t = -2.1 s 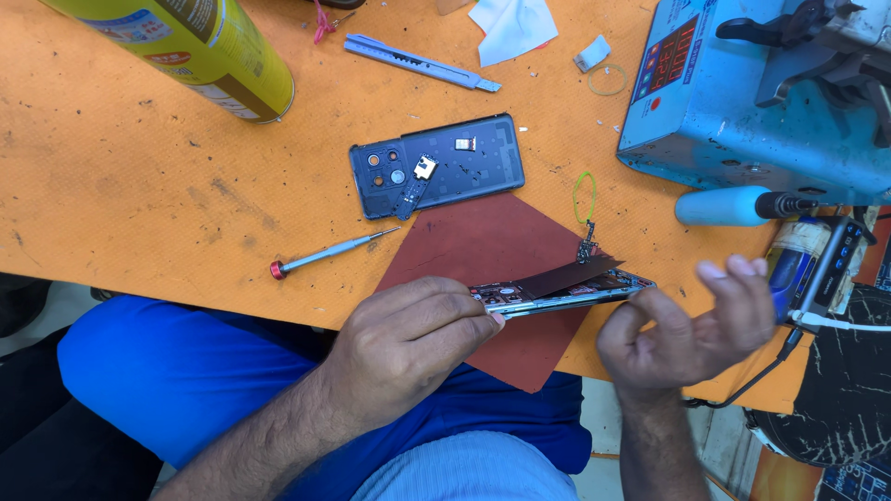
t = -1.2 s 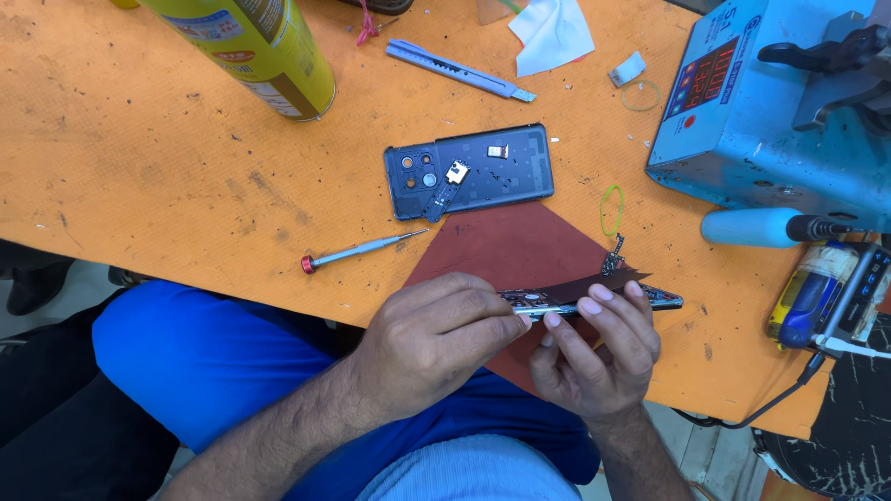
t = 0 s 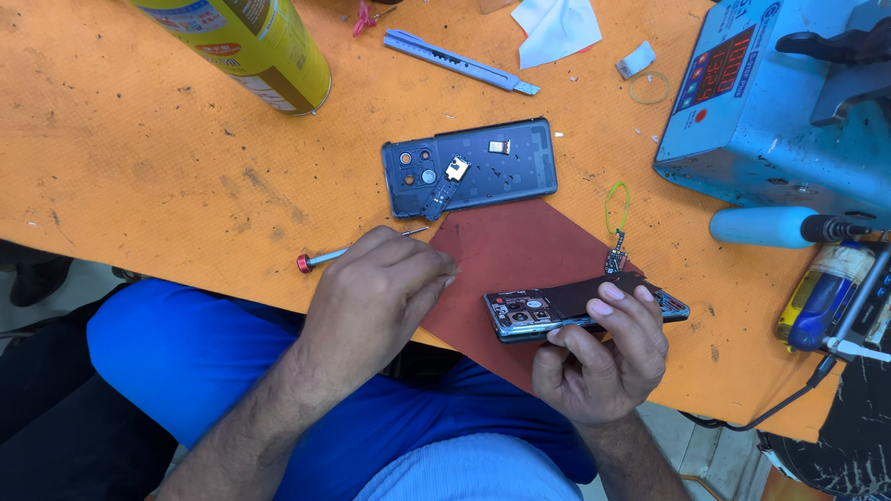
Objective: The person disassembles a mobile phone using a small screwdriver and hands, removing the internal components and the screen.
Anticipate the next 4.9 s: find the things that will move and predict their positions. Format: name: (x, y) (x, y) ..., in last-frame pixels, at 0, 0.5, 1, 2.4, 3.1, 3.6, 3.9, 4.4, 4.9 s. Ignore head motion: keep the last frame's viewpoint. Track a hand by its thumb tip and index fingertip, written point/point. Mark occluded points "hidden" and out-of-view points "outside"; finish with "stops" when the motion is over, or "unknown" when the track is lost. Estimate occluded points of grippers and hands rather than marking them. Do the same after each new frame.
phone body with exposed internals: (582, 305) (584, 308) (586, 309) (584, 300) (586, 301) (584, 303) (582, 300) (581, 282) (632, 278)
clear plastic sheet: hidden hidden hidden (532, 414) (476, 411) (503, 382) (510, 379) (617, 204) (703, 226)
small metal razor blade: (462, 277) (422, 252) stops
left hand: (451, 284)/(448, 268) (491, 71)/(464, 7) (526, 2)/outside (495, 382)/(505, 363) (463, 385)/(457, 380) (465, 338)/(470, 320) (485, 322)/(485, 302) (547, 319)/(529, 275) (611, 332)/(571, 305)
right hand: (567, 328)/(563, 336) (569, 330)/(563, 337) (571, 329)/(565, 336) (535, 336)/(564, 329) (558, 330)/(565, 332) (553, 320)/(566, 332) (534, 309)/(560, 320) (533, 296)/(618, 281) (524, 306)/(669, 269)

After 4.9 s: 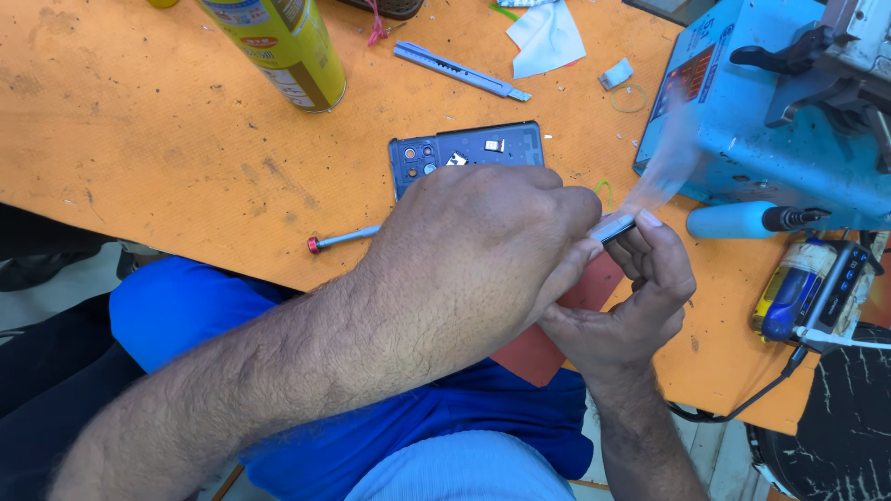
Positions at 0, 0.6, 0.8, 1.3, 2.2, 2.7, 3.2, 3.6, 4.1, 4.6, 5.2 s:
phone body with exposed internals: (610, 231) (621, 243) (613, 255) (589, 261) (587, 269) (591, 280) (585, 287) (592, 291) (597, 300) (606, 288) (607, 273)
clear plastic sheet: (663, 167) (689, 166) (653, 173) (656, 198) (545, 400) (567, 410) (550, 415) (535, 409) (520, 397) (401, 171) (365, 150)
left hand: (590, 266)/(556, 246) (588, 291)/(559, 265) (567, 303)/(555, 280) (554, 319)/(557, 290) (526, 321)/(533, 290) (563, 340)/(553, 312) (545, 356)/(555, 318) (535, 339)/(540, 307) (509, 327)/(516, 307) (368, 228)/(356, 227) (541, 310)/(542, 190)
right hand: (517, 275)/(643, 226) (524, 278)/(654, 238) (521, 292)/(653, 242) (543, 279)/(668, 246) (552, 304)/(668, 249) (626, 284)/(700, 282) (635, 313)/(679, 306) (647, 331)/(684, 311) (567, 336)/(689, 322) (584, 316)/(695, 301) (603, 313)/(696, 260)

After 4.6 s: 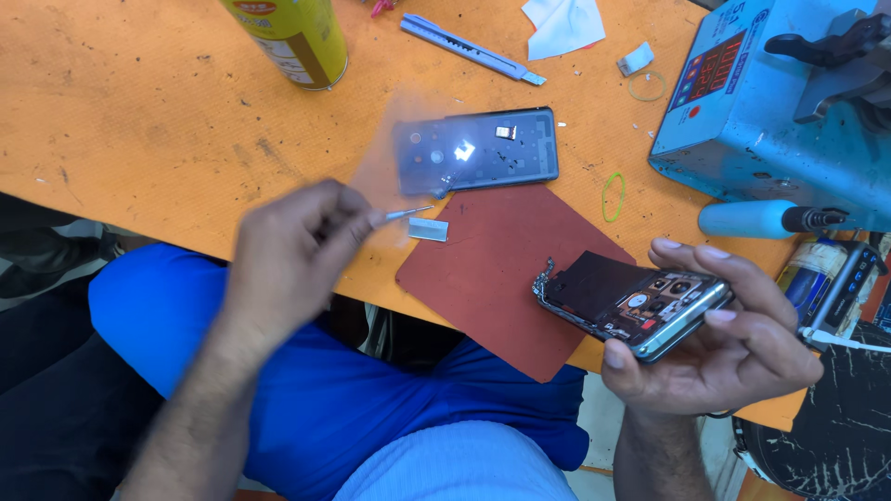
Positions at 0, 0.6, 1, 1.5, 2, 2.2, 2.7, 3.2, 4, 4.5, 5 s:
phone body with exposed internals: (633, 302) (637, 287) (628, 285) (610, 280) (595, 281) (549, 240) (542, 290) (617, 288) (627, 330) stops
phone screen panel: hidden hidden (685, 296) (675, 298) (639, 284) (598, 246) (576, 254) (626, 282) (593, 316) stops
clear plastic sheet: (411, 160) (371, 135) stops
left hand: (373, 223)/(360, 220) (562, 322)/(572, 195) (595, 348)/(651, 225) (586, 345)/(626, 225) (584, 341)/(613, 221) (596, 323)/(583, 199) (598, 323)/(553, 198) (562, 345)/(557, 209) (538, 345)/(575, 241) (538, 345)/(570, 245) (536, 346)/(564, 247)
right hand: (609, 333)/(731, 322) (633, 332)/(737, 278) (640, 352)/(709, 255) (658, 353)/(724, 257) (613, 374)/(731, 247) (730, 383)/(792, 256) (632, 341)/(615, 224) (656, 344)/(673, 236) (582, 367)/(625, 259) (582, 375)/(626, 263) (584, 377)/(631, 266)

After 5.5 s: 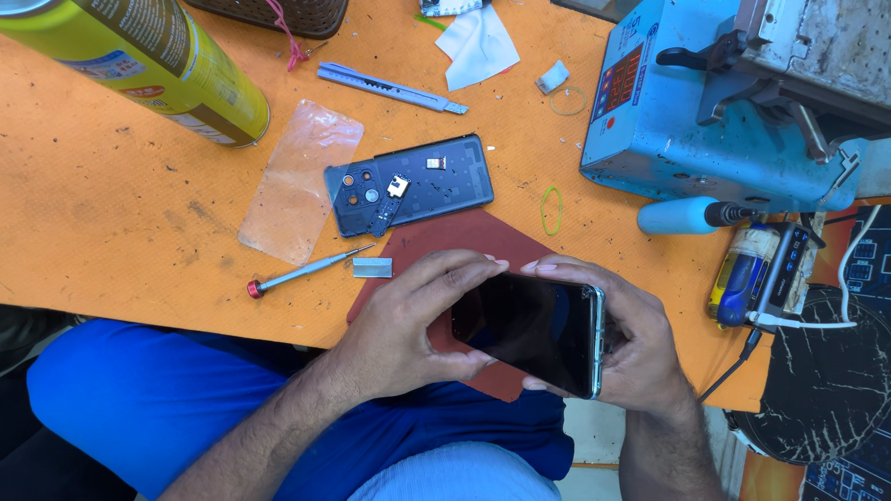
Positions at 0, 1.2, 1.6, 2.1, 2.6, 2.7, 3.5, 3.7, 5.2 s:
phone body with exposed internals: (560, 338) (583, 331) (576, 329) (548, 327) (550, 304) (546, 302) (534, 299) (528, 292) (473, 299)
phone screen panel: (525, 331) (500, 315) (488, 315) (414, 204) (441, 73) (458, 48) (479, 62) stops
left hand: (483, 364)/(497, 263) (459, 349)/(472, 251) (447, 351)/(465, 249) (404, 310)/(392, 183) (426, 104)/(415, 61) (446, 77)/(433, 29) (507, 358)/(506, 239) (489, 340)/(495, 246) (450, 351)/(446, 268)
right hand: (525, 388)/(546, 273) (541, 385)/(561, 272) (545, 382)/(562, 272) (550, 381)/(569, 276) (552, 357)/(575, 254) (548, 354)/(571, 252) (543, 355)/(557, 247) (538, 346)/(561, 237) (714, 301)/(738, 275)

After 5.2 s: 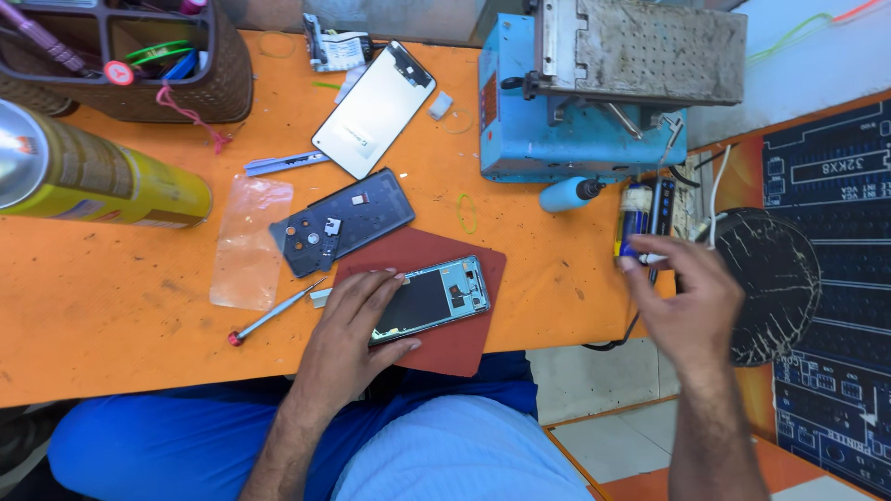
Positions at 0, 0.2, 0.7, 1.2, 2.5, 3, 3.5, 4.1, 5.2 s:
phone body with exposed internals: (426, 299) (433, 295) (443, 287) (442, 284) (438, 288) (430, 291) (430, 291) (419, 309) (457, 297)
blue and yellow rotary glue remover tool: (633, 223) (633, 223) (633, 223) (655, 229) (650, 224) (645, 280) (497, 384) (371, 389) (354, 410)
white charging cable: (710, 223) (710, 223) (737, 216) (733, 209) (680, 275) stops
left hand: (415, 346)/(398, 277) (422, 343)/(405, 271) (425, 338)/(413, 269) (427, 339)/(414, 270) (421, 336)/(411, 278) (389, 339)/(365, 295) (452, 444)/(431, 345) (396, 397)/(379, 331) (368, 435)/(344, 341)
right hand: (621, 263)/(633, 239) (658, 277)/(671, 253) (662, 274)/(669, 262) (662, 266)/(668, 256) (630, 239)/(674, 228) (640, 279)/(676, 257) (515, 392)/(523, 329) (446, 319)/(455, 270) (477, 299)/(467, 304)

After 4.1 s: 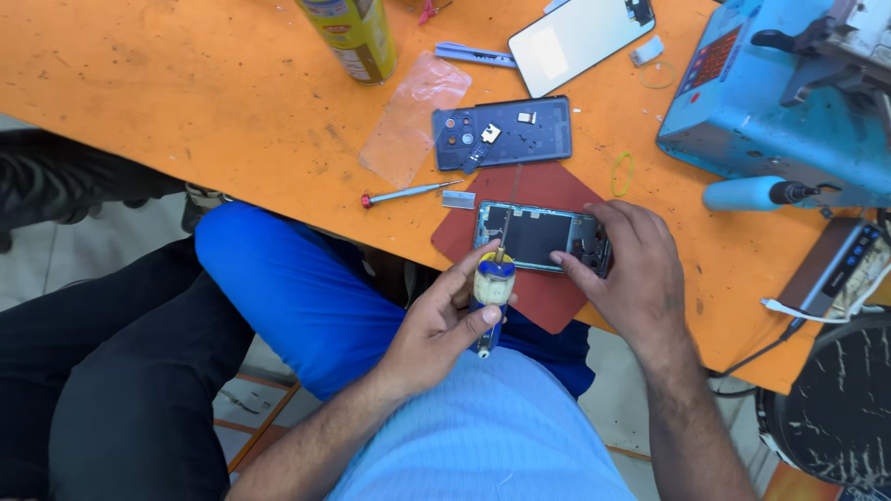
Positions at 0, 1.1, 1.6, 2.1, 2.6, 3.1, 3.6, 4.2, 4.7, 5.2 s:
phone body with exposed internals: (540, 239) (576, 245) (566, 238) (556, 236) (567, 224) (569, 222) (588, 211) stops
blue and yellow rotary glue remover tool: (491, 289) (463, 304) (466, 299) (477, 235) (498, 207) (498, 200) (477, 216) (449, 297) stops
left hand: (496, 313)/(494, 246) (455, 339)/(458, 243) (459, 337)/(461, 239) (465, 270)/(487, 186) (484, 241)/(508, 163) (484, 239)/(508, 159) (472, 256)/(480, 196) (447, 338)/(463, 272) stops
right hand: (558, 261)/(591, 213) (594, 254)/(577, 256) (577, 255)/(561, 259) (563, 258)/(556, 243) (571, 245)/(565, 229) (574, 245)/(569, 232) (584, 238)/(583, 222) stops

